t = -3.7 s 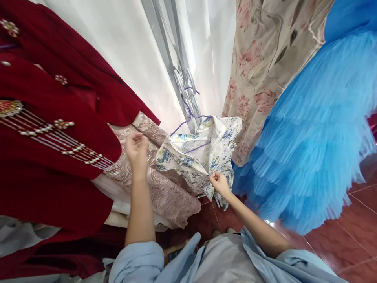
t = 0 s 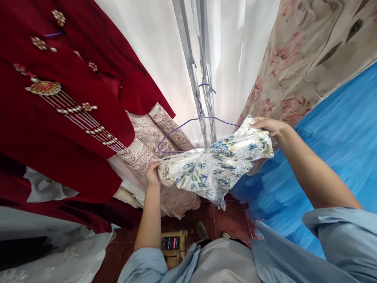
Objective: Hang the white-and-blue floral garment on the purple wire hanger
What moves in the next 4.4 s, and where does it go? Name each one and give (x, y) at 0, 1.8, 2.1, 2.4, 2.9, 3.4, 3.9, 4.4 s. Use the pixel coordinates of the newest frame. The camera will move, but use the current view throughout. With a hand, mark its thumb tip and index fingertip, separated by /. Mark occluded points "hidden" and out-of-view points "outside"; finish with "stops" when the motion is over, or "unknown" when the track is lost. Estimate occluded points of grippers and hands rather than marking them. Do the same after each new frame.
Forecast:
white-and-blue floral garment: (217, 165) (174, 199) (200, 165) (196, 168) (206, 165) (208, 169) (207, 165) (211, 165)
purple wire hanger: (200, 127) hidden hidden hidden (213, 127) stops

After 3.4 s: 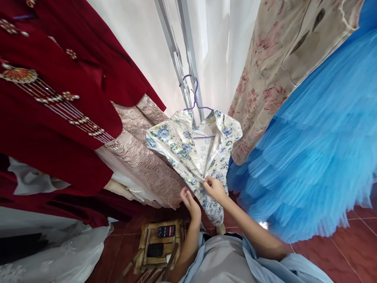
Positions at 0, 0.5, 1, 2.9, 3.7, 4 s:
white-and-blue floral garment: (197, 159) (195, 155) (197, 154) (204, 183) (230, 188) (215, 181)
right hand: (205, 184)/(206, 187) (206, 173)/(210, 175) (195, 111)/(196, 113) (187, 178)/(188, 159) (245, 151)/(253, 156) (216, 125)/(220, 129)

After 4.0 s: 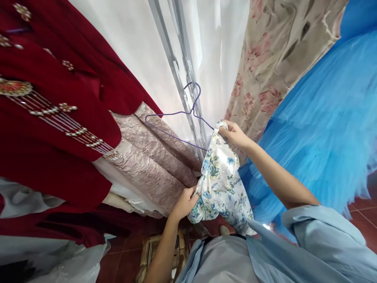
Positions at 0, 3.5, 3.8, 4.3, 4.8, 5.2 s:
white-and-blue floral garment: (221, 185) (200, 165) (202, 166) (198, 165) (191, 167) (196, 162)
right hand: (218, 128)/(221, 132) (213, 195)/(213, 197) (212, 196)/(216, 202) (193, 140)/(195, 147) (185, 116)/(188, 125) (190, 122)/(194, 130)

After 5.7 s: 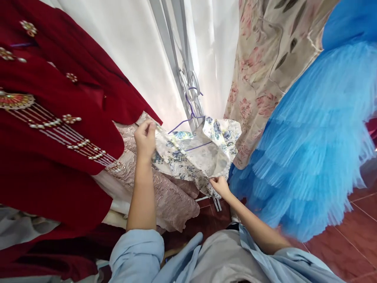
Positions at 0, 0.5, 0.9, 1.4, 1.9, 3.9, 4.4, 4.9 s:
white-and-blue floral garment: (200, 157) (216, 175) (230, 205) (231, 167) (197, 155) (201, 167) (201, 166) (205, 167)
left hand: (153, 125)/(156, 126) (193, 164)/(195, 166) (222, 200)/(222, 197) (201, 191)/(197, 201) (138, 135)/(141, 141) unknown
right hand: (209, 179)/(215, 185) (197, 191)/(198, 182) (231, 190)/(237, 192) (239, 106)/(242, 111) (225, 116)/(227, 117) (220, 198)/(219, 194) (209, 197)/(210, 197) (212, 194)/(215, 203)

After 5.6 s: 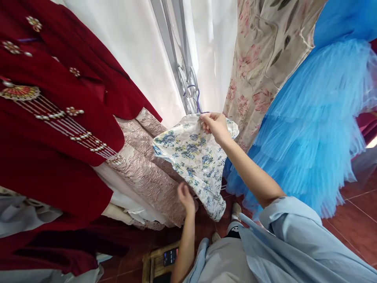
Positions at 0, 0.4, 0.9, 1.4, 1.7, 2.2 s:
white-and-blue floral garment: (197, 159) (206, 154) (203, 150) (210, 166) (218, 198) (223, 165)
left hand: (186, 184)/(185, 182) (196, 121)/(199, 117) (160, 113)/(163, 115) unknown
right hand: (199, 113)/(201, 120) (200, 119)/(203, 125) (207, 169)/(209, 173) (194, 179)/(196, 164) (213, 184)/(218, 187) (232, 120)/(232, 120)

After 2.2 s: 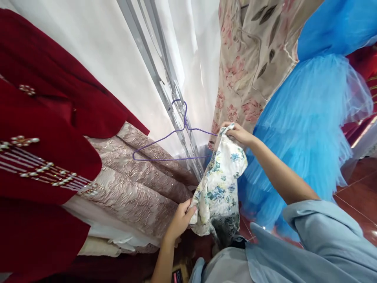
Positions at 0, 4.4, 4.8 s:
white-and-blue floral garment: (219, 185) (188, 179) (198, 168)
left hand: (197, 206)/(201, 204) (167, 193)/(170, 191) (187, 141)/(189, 141)
right hand: (224, 135)/(224, 134) (183, 137)/(185, 146) (187, 142)/(192, 149)

